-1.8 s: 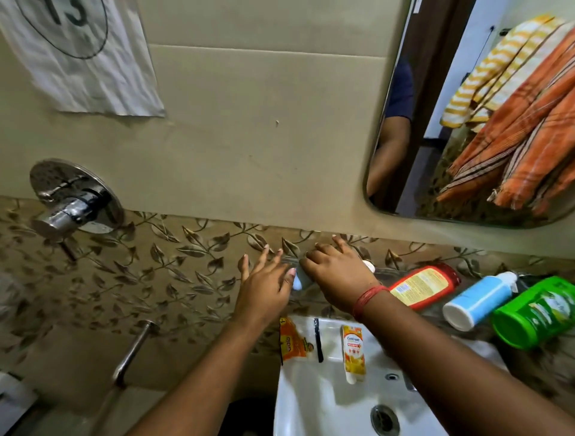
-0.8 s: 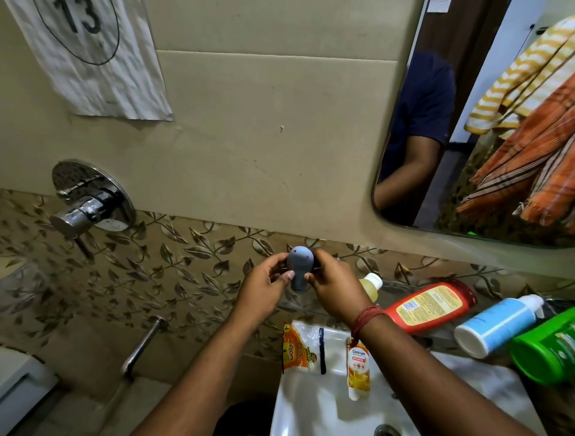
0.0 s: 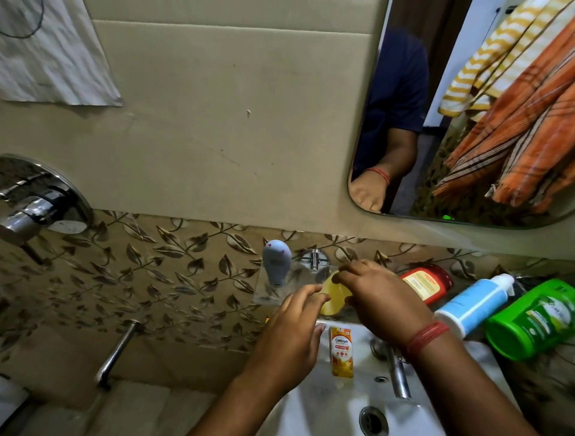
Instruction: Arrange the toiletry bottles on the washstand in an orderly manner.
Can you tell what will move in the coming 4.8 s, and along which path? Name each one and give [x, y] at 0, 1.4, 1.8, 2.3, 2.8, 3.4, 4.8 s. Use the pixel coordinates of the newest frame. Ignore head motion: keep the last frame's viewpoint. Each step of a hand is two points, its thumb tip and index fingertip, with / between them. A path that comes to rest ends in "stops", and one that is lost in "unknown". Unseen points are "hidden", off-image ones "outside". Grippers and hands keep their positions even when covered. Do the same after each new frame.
small yellow squeeze bottle: [335, 293] [341, 266] stops
red shampoo bottle: [424, 285] [424, 285] [424, 285] [412, 293] [405, 298] [424, 265] [424, 264]
left hand: [325, 320]/[331, 290] [336, 289]/[324, 250] [348, 324]/[358, 307] [380, 306]/[380, 288] [379, 326]/[374, 287] [413, 302]/[422, 258] [470, 319]/[465, 290]
right hand: [344, 295]/[324, 269] [344, 280]/[337, 254] [395, 313]/[394, 294] [395, 315]/[407, 313] [384, 327]/[389, 319] [427, 293]/[420, 255] [460, 341]/[470, 332]

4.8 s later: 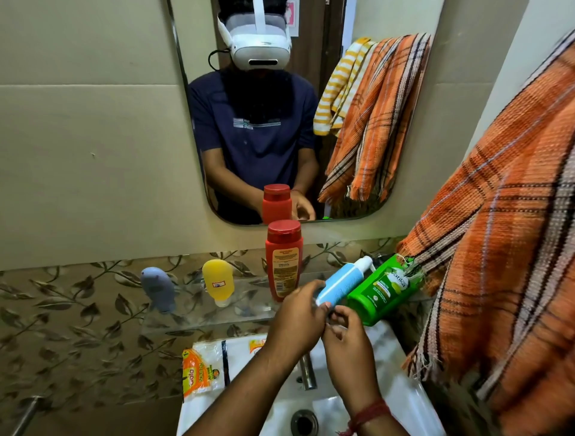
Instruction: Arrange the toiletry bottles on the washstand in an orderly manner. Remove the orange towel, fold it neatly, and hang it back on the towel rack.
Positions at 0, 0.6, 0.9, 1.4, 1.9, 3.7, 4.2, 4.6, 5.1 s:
light blue bottle with white pump: [342, 283] [339, 263] [344, 254] [350, 256] [355, 254] stops
green pump bottle: [385, 289] [385, 289] [385, 289] [385, 289] [378, 295] [402, 234] [402, 236] [414, 227] [414, 227]
orange plaid towel: [508, 243] [508, 243] [508, 243] [508, 243] [508, 243] [508, 243] [508, 243] [508, 243] outside
left hand: [328, 299]/[325, 276] [330, 305]/[319, 260] [353, 294]/[324, 248] [354, 293]/[332, 247] [336, 297]/[320, 265] [413, 296]/[385, 244] [406, 297]/[378, 253] [437, 305]/[421, 259] [527, 178]/[508, 161]
right hand: [322, 320]/[327, 310] [328, 291]/[340, 262] [339, 277]/[343, 248] [343, 281]/[349, 252] [370, 281]/[387, 251] unknown

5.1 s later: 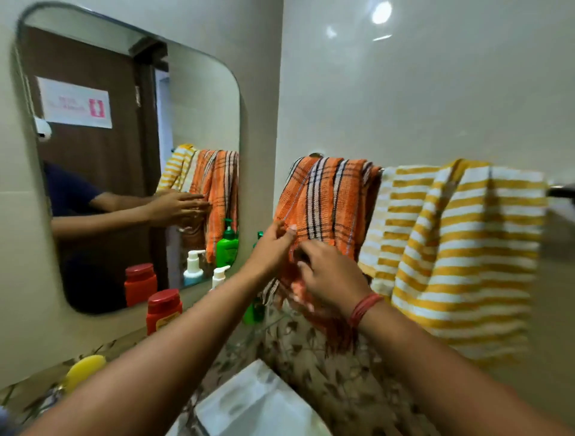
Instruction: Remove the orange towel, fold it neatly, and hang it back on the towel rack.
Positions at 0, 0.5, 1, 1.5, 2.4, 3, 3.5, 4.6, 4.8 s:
orange plaid towel: [325, 220] [326, 245] [316, 279] [340, 297] outside outside outside outside outside
left hand: [297, 227]/[289, 220] [325, 199]/[332, 219] [333, 231]/[330, 221] [331, 295]/[324, 273] [423, 313]/[424, 289] outside/[308, 415] [200, 411]/[250, 421] [207, 337]/[225, 333] [264, 346]/[254, 344]
right hand: [299, 259]/[296, 250] [328, 203]/[342, 206] [307, 287]/[304, 278] [328, 234]/[332, 229] [458, 352]/[392, 344] [365, 401]/[332, 385] outside/[280, 401] outside/[302, 404] [288, 368]/[293, 372]

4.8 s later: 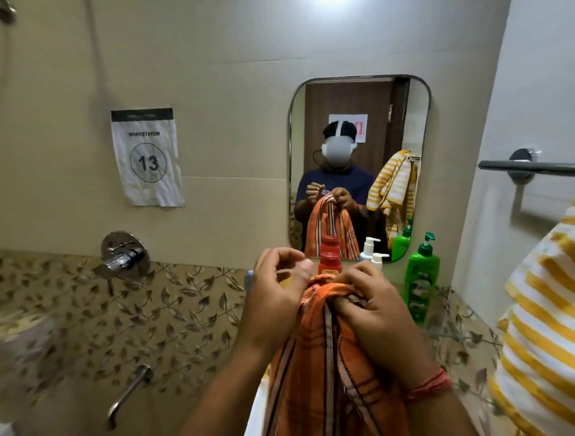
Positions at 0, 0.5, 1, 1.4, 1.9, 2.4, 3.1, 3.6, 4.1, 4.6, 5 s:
orange plaid towel: [328, 364] [319, 342] [301, 340] [306, 342] [306, 338] [318, 329] [298, 334] [290, 349] [293, 352] [317, 343] [313, 355]
left hand: [309, 261]/[306, 258] [296, 286]/[303, 268] [298, 267]/[308, 255] [321, 289]/[330, 277] [301, 261]/[310, 262] [297, 271]/[309, 262] [292, 272]/[292, 276] [297, 265]/[299, 265] [298, 271]/[297, 281] [245, 292]/[257, 292] [293, 285]/[282, 257]
right hand: [328, 290]/[329, 293] [333, 261]/[330, 281] [307, 283]/[312, 278] [332, 256]/[327, 270] [303, 292]/[302, 263] [353, 237]/[346, 257] [334, 252]/[328, 265] [312, 259]/[311, 265] [298, 288]/[296, 278] [334, 265]/[333, 286] [315, 268]/[318, 292]

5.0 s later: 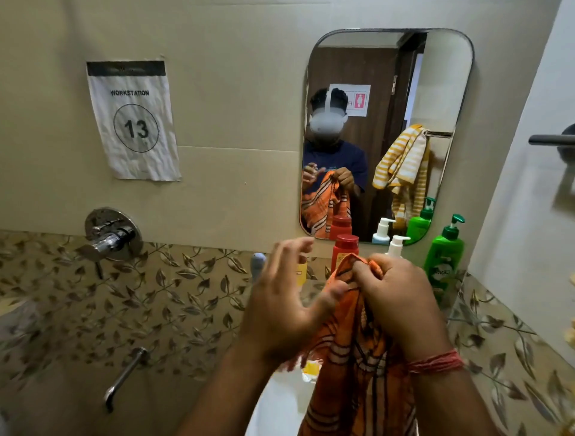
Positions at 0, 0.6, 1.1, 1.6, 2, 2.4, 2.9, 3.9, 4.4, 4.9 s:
orange plaid towel: [358, 360] [334, 346] [322, 373] [318, 356] [313, 334] [321, 373] [321, 359] [304, 381] [312, 369] [330, 383]
left hand: [338, 281]/[317, 245] [267, 265]/[274, 271] [327, 265]/[321, 253] [325, 242]/[323, 268] [232, 202]/[249, 225] [341, 283]/[344, 276] [277, 246]/[280, 238] [324, 266]/[328, 287] [313, 258]/[320, 278] [330, 300]/[331, 267]
right hand: [354, 258]/[360, 286] [357, 264]/[365, 287] [351, 267]/[345, 278] [348, 291]/[341, 291] [383, 315]/[377, 311] [327, 259]/[320, 279] [359, 291]/[343, 286] [323, 298]/[322, 289] [340, 276]/[317, 283] [351, 286]/[350, 300]

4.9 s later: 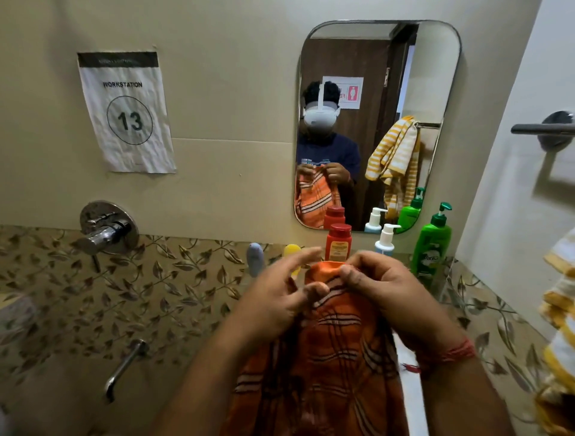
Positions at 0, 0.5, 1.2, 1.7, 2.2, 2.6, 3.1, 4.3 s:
orange plaid towel: [323, 355] [326, 346] [324, 355] [301, 370] [319, 345] [331, 339] [308, 355] [316, 334]
left hand: [324, 281]/[324, 251] [268, 240]/[277, 263] [260, 234]/[271, 243] [298, 241]/[302, 249] [278, 238]/[273, 221] [288, 235]/[294, 248] [322, 253]/[335, 252] [315, 260]/[325, 266]
right hand: [342, 266]/[342, 280] [373, 272]/[381, 296] [355, 290]/[347, 293] [303, 293]/[301, 291] [328, 277]/[319, 276] [334, 263]/[339, 273] [338, 262]/[327, 251] [322, 257]/[326, 269]

